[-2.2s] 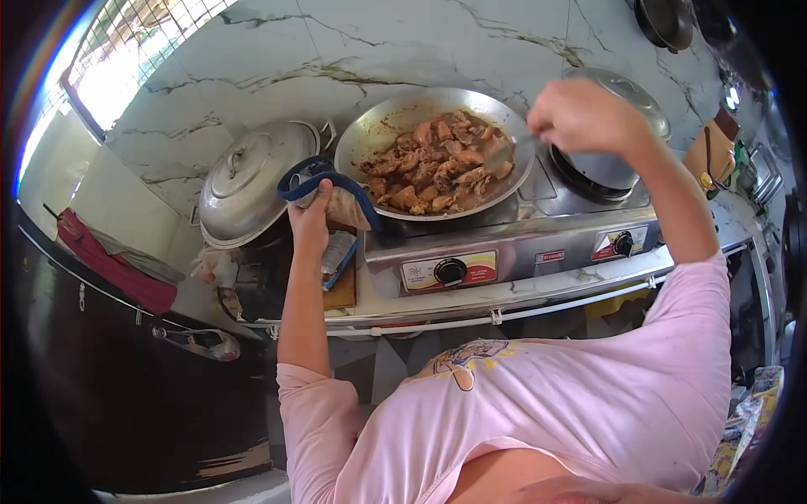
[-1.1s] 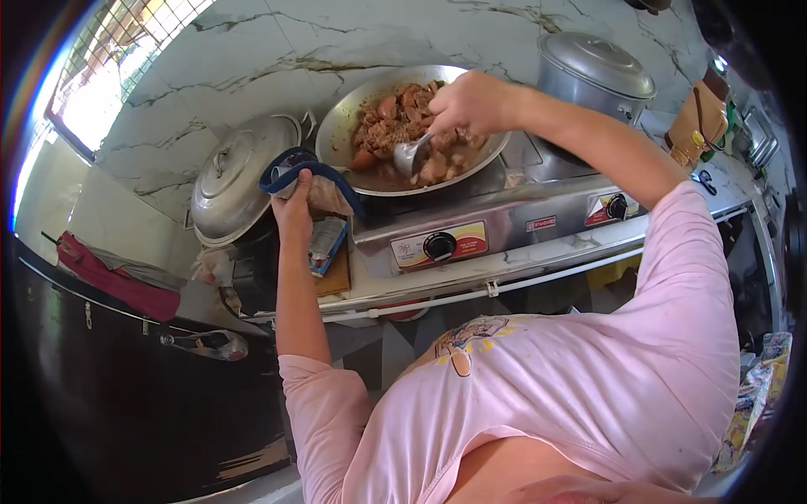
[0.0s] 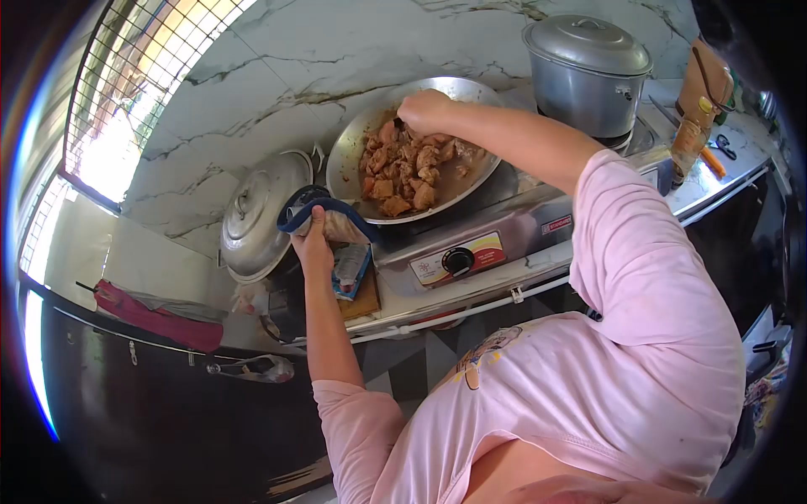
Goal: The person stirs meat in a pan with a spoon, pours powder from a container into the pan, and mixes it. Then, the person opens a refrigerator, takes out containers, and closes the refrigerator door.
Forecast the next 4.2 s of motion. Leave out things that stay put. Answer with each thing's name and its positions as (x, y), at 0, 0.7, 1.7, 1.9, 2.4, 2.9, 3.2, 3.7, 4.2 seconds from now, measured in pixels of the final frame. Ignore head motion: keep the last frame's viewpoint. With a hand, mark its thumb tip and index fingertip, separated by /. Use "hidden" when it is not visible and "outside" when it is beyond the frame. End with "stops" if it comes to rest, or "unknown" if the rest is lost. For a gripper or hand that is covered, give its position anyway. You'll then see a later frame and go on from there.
metal serving spoon: (400, 122) (387, 105) (462, 116) (420, 137) (451, 163) (367, 174) (355, 151) (394, 44) (443, 130)
blue-edged pot holder: (330, 217) (326, 216) (327, 212) (328, 214) (327, 213) (328, 217) (323, 249) (325, 329) (413, 292)
left hand: (319, 206)/(309, 202) (317, 207)/(308, 203) (316, 205)/(306, 199) (318, 204)/(309, 199) (319, 204)/(308, 198) (314, 207)/(306, 202) (296, 241)/(296, 237) (277, 321)/(298, 309) (371, 261)/(400, 256)
right hand: (420, 118)/(419, 119) (410, 102)/(404, 103) (481, 113)/(480, 103) (449, 126)/(447, 129) (476, 150)/(475, 148) (399, 162)/(397, 158) (378, 142)/(374, 145) (441, 79)/(422, 65) (477, 154)/(467, 129)

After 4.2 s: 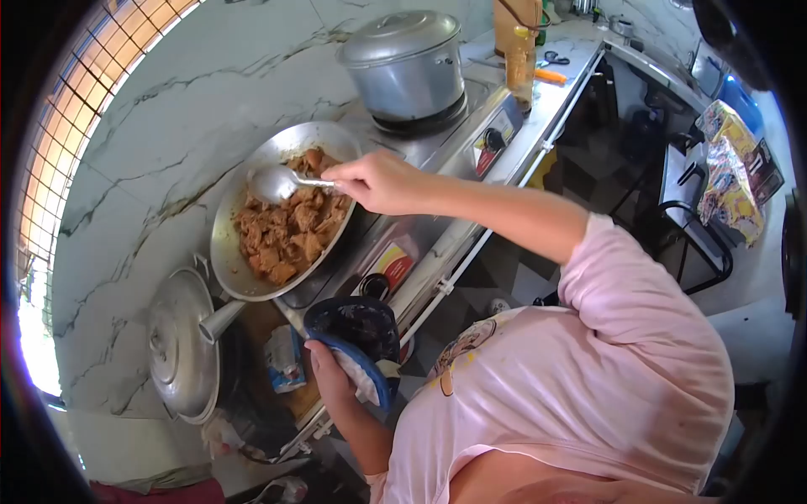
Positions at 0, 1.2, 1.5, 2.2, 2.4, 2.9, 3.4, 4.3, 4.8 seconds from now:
metal serving spoon: (303, 181) (588, 49) (617, 55) (560, 80) (552, 82) (554, 76) (640, 85) (566, 53) (421, 97)
blue-edged pot holder: (356, 348) (573, 114) (562, 60) (536, 108) (536, 108) (534, 106) (623, 102) (538, 99) (538, 99)
blue and white packet: hidden (536, 80) (536, 80) (536, 80) (536, 80) (536, 80) (500, 88) (419, 279) (274, 363)
left hand: (301, 341)/(324, 323) (576, 103)/(562, 98) (588, 73)/(588, 61) (576, 142)/(573, 133) (545, 179)/(542, 174) (545, 166)/(542, 158) (507, 98)/(487, 89) (427, 286)/(411, 286) (268, 366)/(268, 373)
right hand: (342, 187)/(323, 170) (601, 67)/(593, 70) (624, 72)/(619, 76) (569, 95)/(568, 105) (549, 103)/(559, 99) (547, 104)/(553, 101) (627, 113)/(633, 108) (558, 77)/(560, 83) (470, 106)/(453, 89)

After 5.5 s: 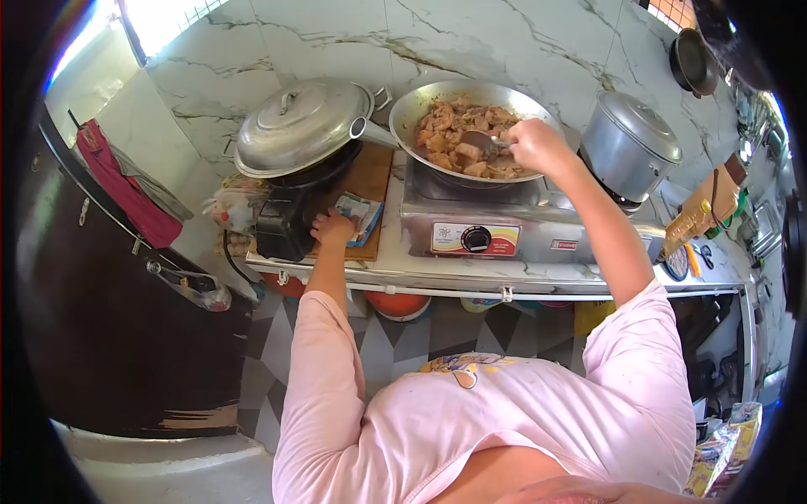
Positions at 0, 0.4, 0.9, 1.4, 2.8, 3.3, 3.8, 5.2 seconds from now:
metal serving spoon: (493, 142) (509, 130) (595, 117) (571, 189) hidden hidden hidden (592, 213)
blue and white packet: (364, 224) (377, 236) (363, 242) (296, 295) (176, 275) hidden hidden hidden
blue and white packet: (353, 210) (364, 222) (321, 239) (271, 294) (190, 283) hidden hidden hidden
black stove knob: (475, 238) (475, 238) (475, 238) (475, 238) (475, 238) (475, 238) (475, 238) (497, 231)
left hand: (356, 221)/(330, 211) (365, 223)/(338, 226) (326, 240)/(322, 248) (266, 308)/(271, 307) (227, 310)/(223, 305) (227, 333)/(224, 325) (227, 356)/(225, 336) (502, 227)/(486, 218)
right hand: (515, 148)/(516, 146) (530, 135)/(524, 133) (599, 142)/(599, 136) (587, 208)/(591, 205) (214, 290)/(211, 277) (219, 323)/(220, 320) (299, 339)/(302, 338) outside

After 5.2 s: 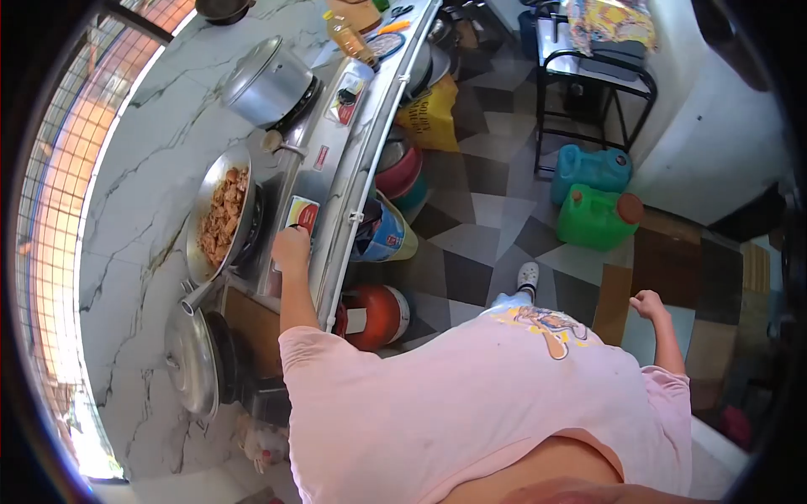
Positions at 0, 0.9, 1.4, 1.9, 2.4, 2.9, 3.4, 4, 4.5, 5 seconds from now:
black stove knob: (298, 232) (289, 251) (286, 260) (284, 271) hidden hidden hidden hidden hidden hidden
left hand: (301, 225)/(295, 238) (289, 259)/(285, 267) (286, 264)/(280, 281) (280, 274)/(273, 292) (402, 134)/(384, 137) (634, 182)/(637, 163) (682, 200)/(682, 198) unknown
right hand: (633, 301)/(636, 302) (648, 255)/(650, 257) (633, 250)/(633, 252) (614, 241)/(615, 244) (629, 265)/(631, 270) (666, 381)/(661, 386) (705, 383)/(699, 389) (740, 383)/(734, 387) unknown

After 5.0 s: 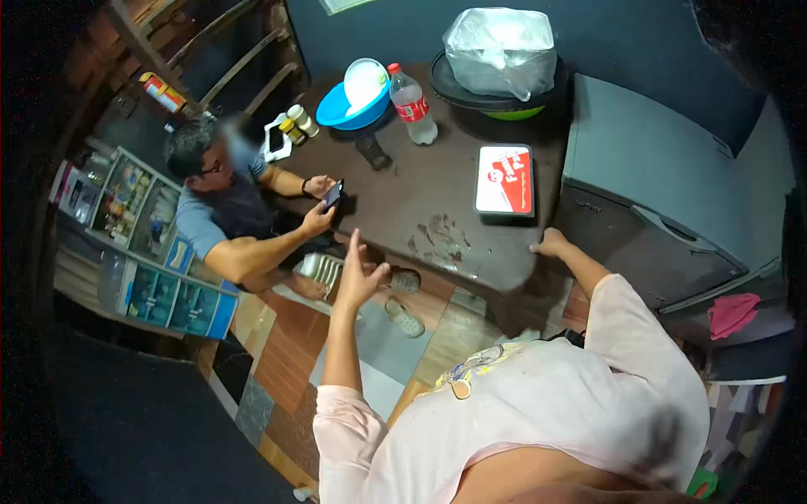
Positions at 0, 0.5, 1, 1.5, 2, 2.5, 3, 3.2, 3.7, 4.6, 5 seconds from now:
clear jar of pale powder: (304, 122) (304, 122) (305, 128) (308, 130) (297, 109) (323, 74) (619, 357) (646, 405) (721, 427) hidden hidden
white jar lid: (296, 113) (296, 113) (297, 117) (303, 120) (295, 104) (313, 70) (622, 358) (654, 407) (731, 434) hidden hidden
left hand: (387, 267)/(356, 231) (350, 143)/(326, 140) (309, 127)/(290, 119) (315, 135)/(299, 124) (304, 122)/(299, 107) (381, 105)/(384, 73) (617, 343)/(642, 364) (634, 386)/(652, 415) (693, 413)/(739, 409) unknown
right hand: (530, 252)/(545, 238) (558, 286)/(565, 267) (584, 329)/(591, 312) (604, 333)/(605, 329) (594, 312)/(593, 311) (556, 240)/(572, 217) (605, 332)/(653, 325) (631, 374)/(670, 383) (705, 419)/(721, 432) unknown

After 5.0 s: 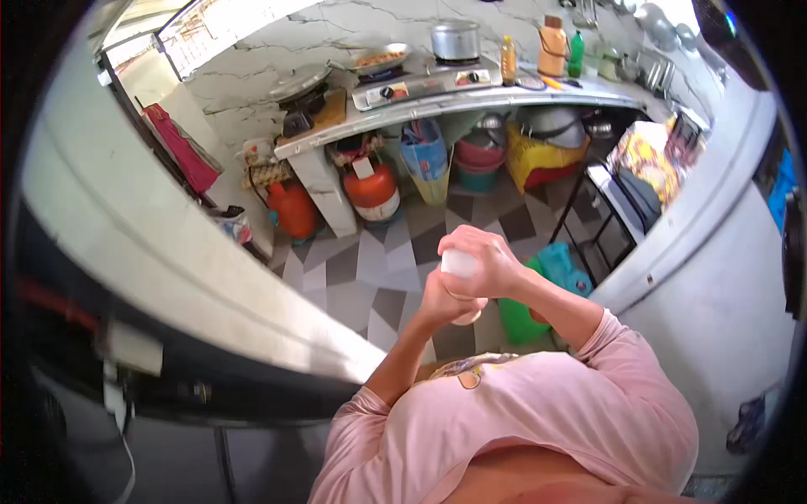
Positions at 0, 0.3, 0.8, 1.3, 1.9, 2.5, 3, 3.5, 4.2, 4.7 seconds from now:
clear jar of pale powder: (463, 292) (450, 209) (389, 102) (363, 53) (360, 56) (354, 63) (354, 64) (323, 71) (343, 62) (319, 70)
white jar lid: (460, 263) (445, 165) (389, 67) (368, 25) (364, 32) (399, 29) (431, 44) (427, 53) (430, 53) (426, 61)
left hand: (482, 301)/(476, 273) (466, 216)/(459, 186) (404, 102)/(389, 89) (373, 48)/(368, 44) (366, 55)/(367, 50) (363, 64)/(357, 61) (363, 64)/(357, 65) (332, 68)/(323, 70) (352, 63)/(345, 64) (328, 68)/(320, 71)
right hand: (448, 274)/(449, 251) (450, 182)/(422, 155) (385, 73)/(388, 69) (357, 24)/(359, 21) (368, 35)/(358, 31) (401, 36)/(391, 27) (432, 50)/(422, 40) (430, 59)/(420, 50) (431, 61)/(421, 52) (429, 68)/(419, 59)

